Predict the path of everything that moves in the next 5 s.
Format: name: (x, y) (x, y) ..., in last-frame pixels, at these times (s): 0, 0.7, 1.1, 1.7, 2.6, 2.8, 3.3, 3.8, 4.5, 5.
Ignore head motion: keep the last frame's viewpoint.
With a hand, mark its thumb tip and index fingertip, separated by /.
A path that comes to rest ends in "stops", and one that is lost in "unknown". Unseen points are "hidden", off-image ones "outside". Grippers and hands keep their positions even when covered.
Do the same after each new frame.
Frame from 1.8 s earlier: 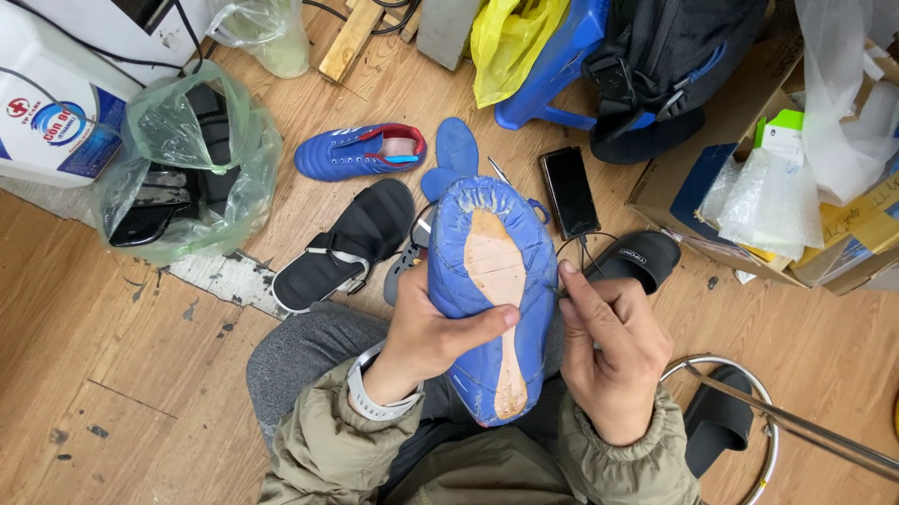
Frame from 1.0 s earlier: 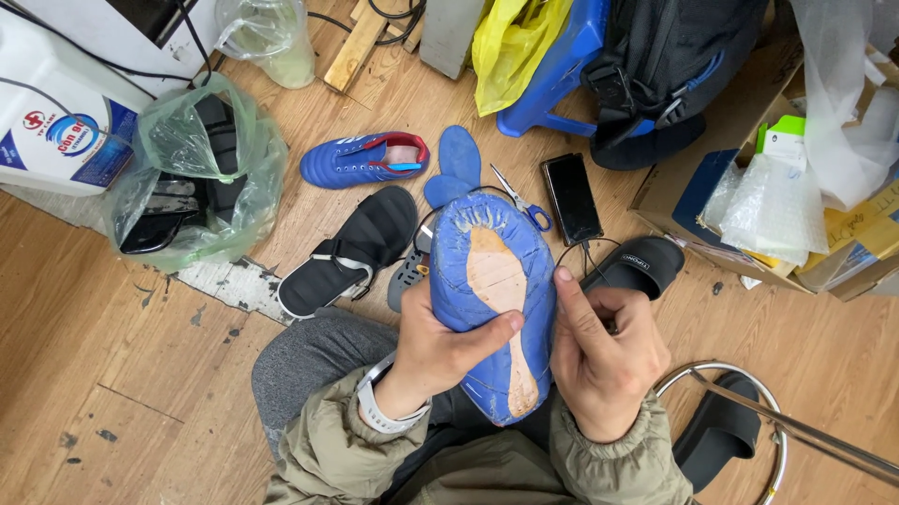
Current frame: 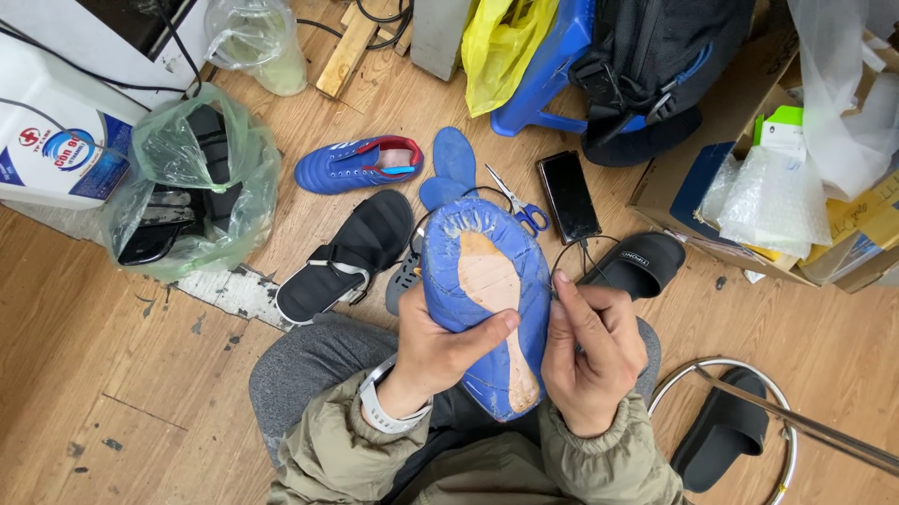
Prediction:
wooden-handled metal tool: (579, 316) (579, 306) (580, 307) (582, 306) (588, 308) (591, 311) (595, 310) (594, 312) (590, 312) (599, 309)
left hand: (505, 321)/(500, 292) (510, 319)/(501, 300) (511, 318)/(497, 289) (513, 319)/(500, 289) (518, 320)/(505, 293) (522, 319)/(512, 298) (524, 319)/(514, 305) (524, 316)/(518, 304) (523, 319)/(514, 301) (516, 324)/(507, 298)
right hand: (557, 299)/(559, 277) (551, 287)/(558, 266) (562, 288)/(549, 272) (563, 285)/(553, 269) (566, 288)/(556, 272) (574, 289)/(561, 272) (573, 290)/(562, 273) (575, 290)/(564, 274) (570, 287)/(557, 280) (575, 279)/(554, 275)

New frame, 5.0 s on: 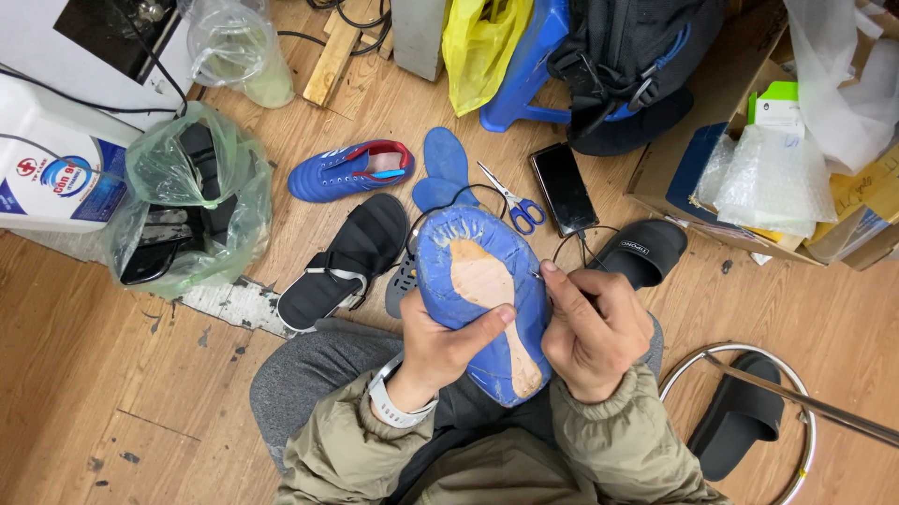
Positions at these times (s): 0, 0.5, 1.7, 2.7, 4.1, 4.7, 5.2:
wooden-handled metal tool: (584, 300) (601, 310) (593, 310) (593, 310) (599, 312) (601, 312) (635, 235)
left hand: (505, 318)/(496, 293) (502, 327)/(489, 290) (501, 322)/(491, 290) (504, 322)/(492, 291) (505, 318)/(493, 287) (501, 317)/(489, 289) (489, 333)/(478, 289)
right hand: (559, 271)/(538, 268) (582, 285)/(534, 277) (576, 288)/(535, 283) (571, 279)/(540, 277) (579, 283)/(537, 275) (579, 283)/(533, 279) (588, 243)/(558, 272)

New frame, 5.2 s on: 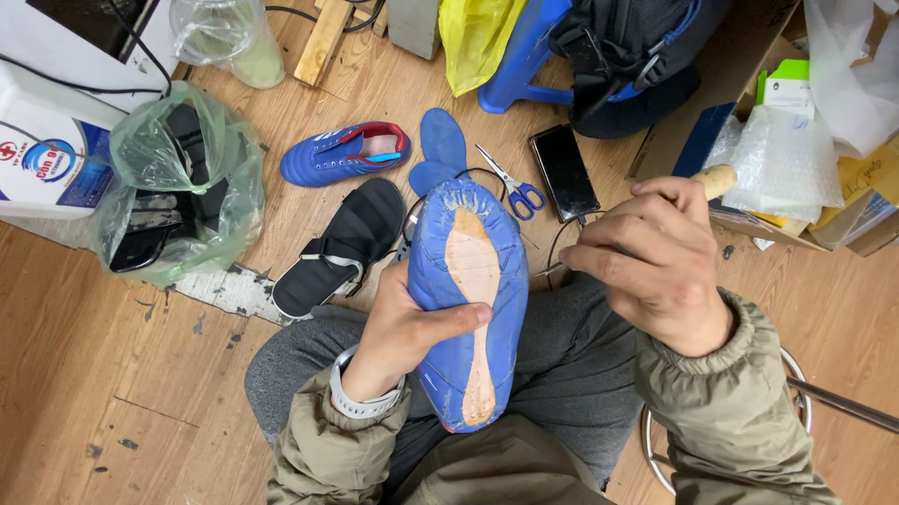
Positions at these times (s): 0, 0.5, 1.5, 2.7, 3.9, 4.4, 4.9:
blue shoe with outsole removed: (471, 297) (470, 300) (470, 299) (470, 303) (470, 345) (482, 396) (488, 412)
wooden-handled metal tool: (643, 220) (623, 212) (623, 210) (626, 225) (614, 285) (642, 337) (653, 341)
left hand: (489, 321)/(478, 277) (483, 322)/(479, 281) (483, 321)/(477, 284) (483, 325)/(479, 290) (483, 367)/(480, 322) (491, 423)/(488, 370) (497, 439)/(498, 391)
right hand: (594, 229)/(562, 259) (562, 258)/(544, 258) (555, 244)/(536, 251) (549, 258)/(537, 262) (537, 327)/(524, 319) (582, 372)/(564, 368) (586, 371)/(571, 373)

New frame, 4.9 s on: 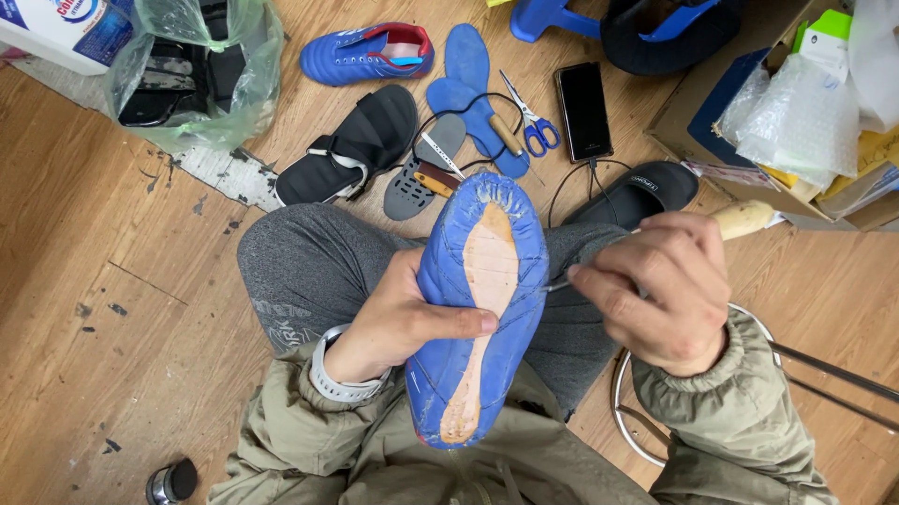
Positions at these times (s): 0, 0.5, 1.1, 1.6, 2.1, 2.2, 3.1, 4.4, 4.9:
blue shoe with outsole removed: (480, 304) (484, 303) (479, 294) (477, 280) (478, 276) stops
wooden-handled metal tool: (660, 248) (657, 250) (652, 242) (629, 278) (587, 301) (586, 297) (579, 298) (558, 287) (563, 289)
left hand: (486, 329)/(493, 287) (491, 327)/(492, 284) (486, 317)/(488, 278) (486, 311)/(485, 273) (492, 302)/(487, 269) (493, 300)/(488, 268) (499, 293)/(491, 269) (504, 284)/(489, 268) (504, 284)/(498, 275)
right hand: (586, 275)/(571, 274) (576, 262)/(574, 265) (576, 246)/(573, 255) (586, 247)/(588, 247) (548, 281)/(554, 272) (550, 278)/(556, 269) (546, 277)/(552, 258) (529, 273)/(532, 246) (539, 269)/(536, 246)

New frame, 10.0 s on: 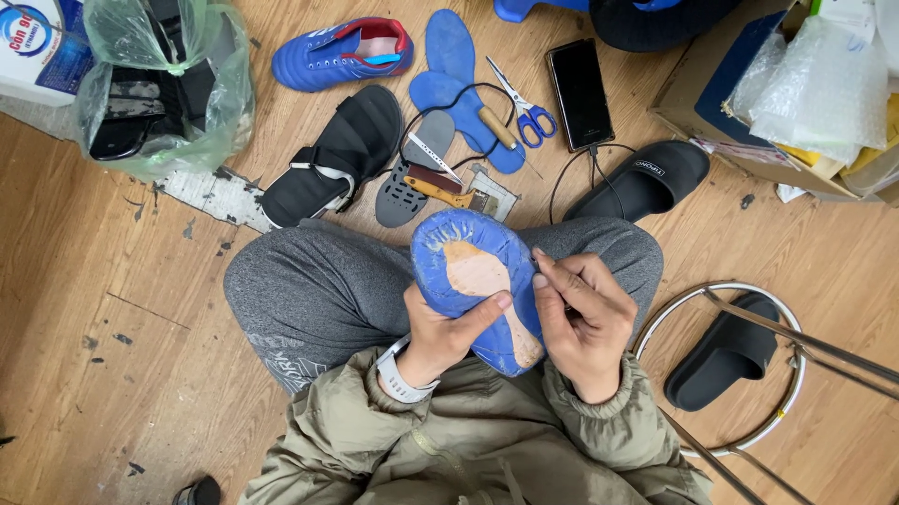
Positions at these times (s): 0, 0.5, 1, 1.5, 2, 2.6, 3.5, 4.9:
left hand: (505, 302)/(493, 286) (505, 300)/(494, 280) (502, 307)/(489, 274) (497, 314)/(484, 278) (499, 309)/(488, 273) (502, 306)/(489, 288) (500, 302)/(488, 289) (490, 317)/(486, 275)
right hand: (543, 274)/(534, 259) (544, 274)/(537, 258) (548, 277)/(533, 266) (548, 285)/(527, 275) (547, 284)/(529, 270) (548, 285)/(531, 269) (545, 281)/(528, 265) (542, 303)/(532, 278)

